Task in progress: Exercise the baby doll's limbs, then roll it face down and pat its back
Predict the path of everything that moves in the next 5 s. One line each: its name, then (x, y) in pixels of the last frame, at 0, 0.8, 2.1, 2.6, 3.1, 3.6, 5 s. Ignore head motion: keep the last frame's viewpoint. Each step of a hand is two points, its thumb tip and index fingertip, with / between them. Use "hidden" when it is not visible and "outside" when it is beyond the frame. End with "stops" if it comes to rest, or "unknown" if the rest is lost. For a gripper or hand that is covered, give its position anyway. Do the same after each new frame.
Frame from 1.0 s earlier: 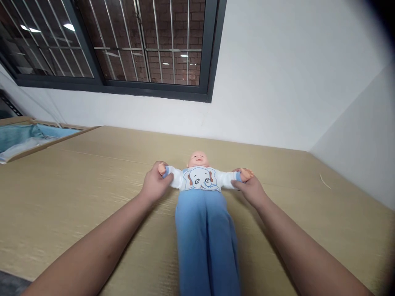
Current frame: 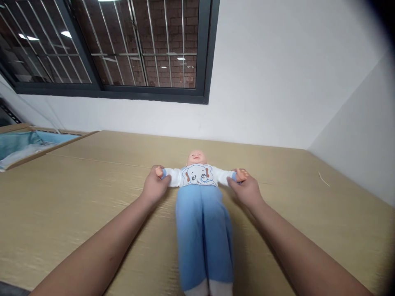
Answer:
baby doll in blue and white outfit: (199, 193) (205, 210) (200, 192) (202, 192) (205, 196) (205, 203) (205, 201)
left hand: (171, 178)/(167, 173) (184, 196)/(189, 191) (160, 181)/(156, 170) (193, 246)/(208, 245) (187, 236)/(194, 221) (197, 231)/(207, 221) (205, 258)/(211, 250)
right hand: (229, 178)/(232, 176) (227, 200)/(224, 196) (233, 180)/(233, 171) (231, 179)/(230, 172) (235, 178)/(239, 179) (224, 186)/(225, 182) (235, 175)/(239, 171)

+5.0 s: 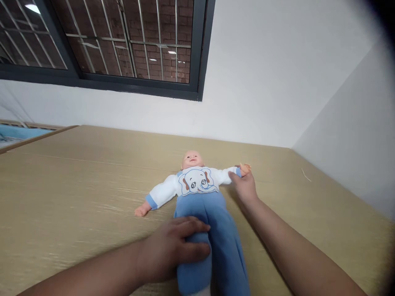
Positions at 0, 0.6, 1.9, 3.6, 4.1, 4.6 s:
left hand: (203, 262)/(209, 253) (199, 227)/(205, 219) (201, 263)/(209, 255) (201, 258)/(211, 256) (196, 235)/(206, 219) (196, 224)/(203, 216)
right hand: (229, 173)/(232, 169) (215, 184)/(210, 179) (229, 174)/(231, 171) (229, 175)/(229, 172) (219, 179)/(216, 170) (218, 183)/(211, 177)

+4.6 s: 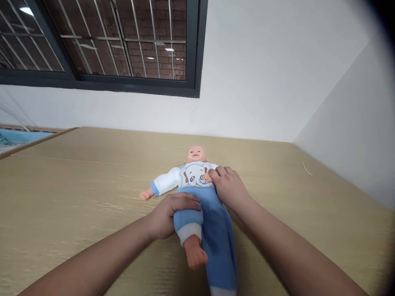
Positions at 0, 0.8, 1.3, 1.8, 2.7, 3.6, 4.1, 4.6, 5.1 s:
baby doll in blue and white outfit: (200, 193) (200, 189) (202, 199) (207, 205) (200, 214) (203, 212) stops
left hand: (194, 220)/(201, 211) (192, 255)/(209, 250) (203, 279)/(216, 271) outside/(223, 292) (207, 286)/(217, 275) outside (210, 289)/(220, 284) (204, 277)/(217, 269) (207, 294)/(220, 279)
right hand: (216, 179)/(210, 173) (230, 171)/(232, 169) (235, 179)/(233, 175) (247, 184)/(244, 178) (223, 188)/(208, 177) (243, 182)/(245, 175) (240, 179)/(246, 171) (221, 188)/(212, 178) (225, 189)/(214, 176)

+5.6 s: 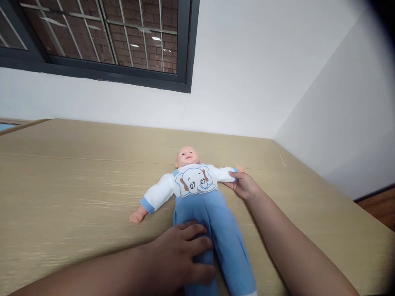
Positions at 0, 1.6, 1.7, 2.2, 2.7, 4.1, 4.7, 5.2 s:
baby doll in blue and white outfit: (197, 201) (197, 198) (197, 197) (196, 192) (196, 193) (184, 191) (184, 191) (182, 196)
left hand: (200, 284)/(211, 274) (193, 272)/(212, 262) (196, 270)/(212, 262) (187, 237)/(193, 223) (157, 190)/(157, 181) (136, 161)/(141, 159) (164, 177)/(159, 167) (153, 164)/(155, 163)
right hand: (228, 173)/(229, 167) (229, 169)/(229, 164) (228, 170)/(227, 166) (241, 169)/(233, 166) (234, 187)/(233, 186) (179, 288)/(169, 271) (188, 276)/(179, 242) (188, 287)/(176, 253)

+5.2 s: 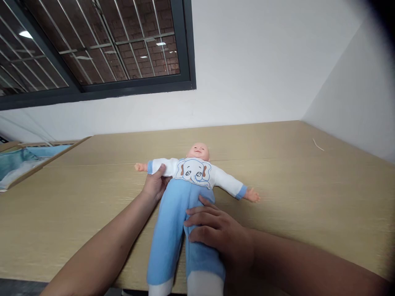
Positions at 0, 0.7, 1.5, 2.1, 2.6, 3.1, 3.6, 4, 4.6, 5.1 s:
left hand: (166, 163)/(169, 162) (177, 177)/(177, 170) (169, 170)/(167, 167) unknown
right hand: (204, 272)/(191, 242) (206, 209)/(196, 194) (197, 278)/(189, 267) (198, 262)/(189, 256) (198, 223)/(187, 206) (198, 272)/(186, 258) (192, 276)/(185, 274) (208, 225)/(195, 201) (199, 215)/(193, 201) (202, 257)/(185, 245)

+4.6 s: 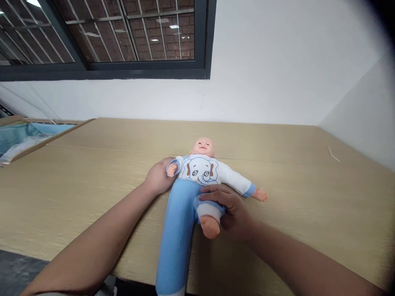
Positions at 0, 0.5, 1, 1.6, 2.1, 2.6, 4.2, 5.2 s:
left hand: (181, 169)/(179, 169) (174, 163)/(172, 159) (174, 163)/(171, 160) (181, 169)/(177, 167) (176, 166)/(171, 164) (174, 162)/(173, 159) (174, 162)/(170, 160) (178, 167)/(176, 169)
right hand: (205, 214)/(200, 199) (205, 259)/(189, 245) (200, 272)/(185, 253) (202, 227)/(198, 212) (203, 257)/(187, 241) (192, 280)/(186, 273) (195, 279)/(186, 263) (205, 215)/(203, 201)

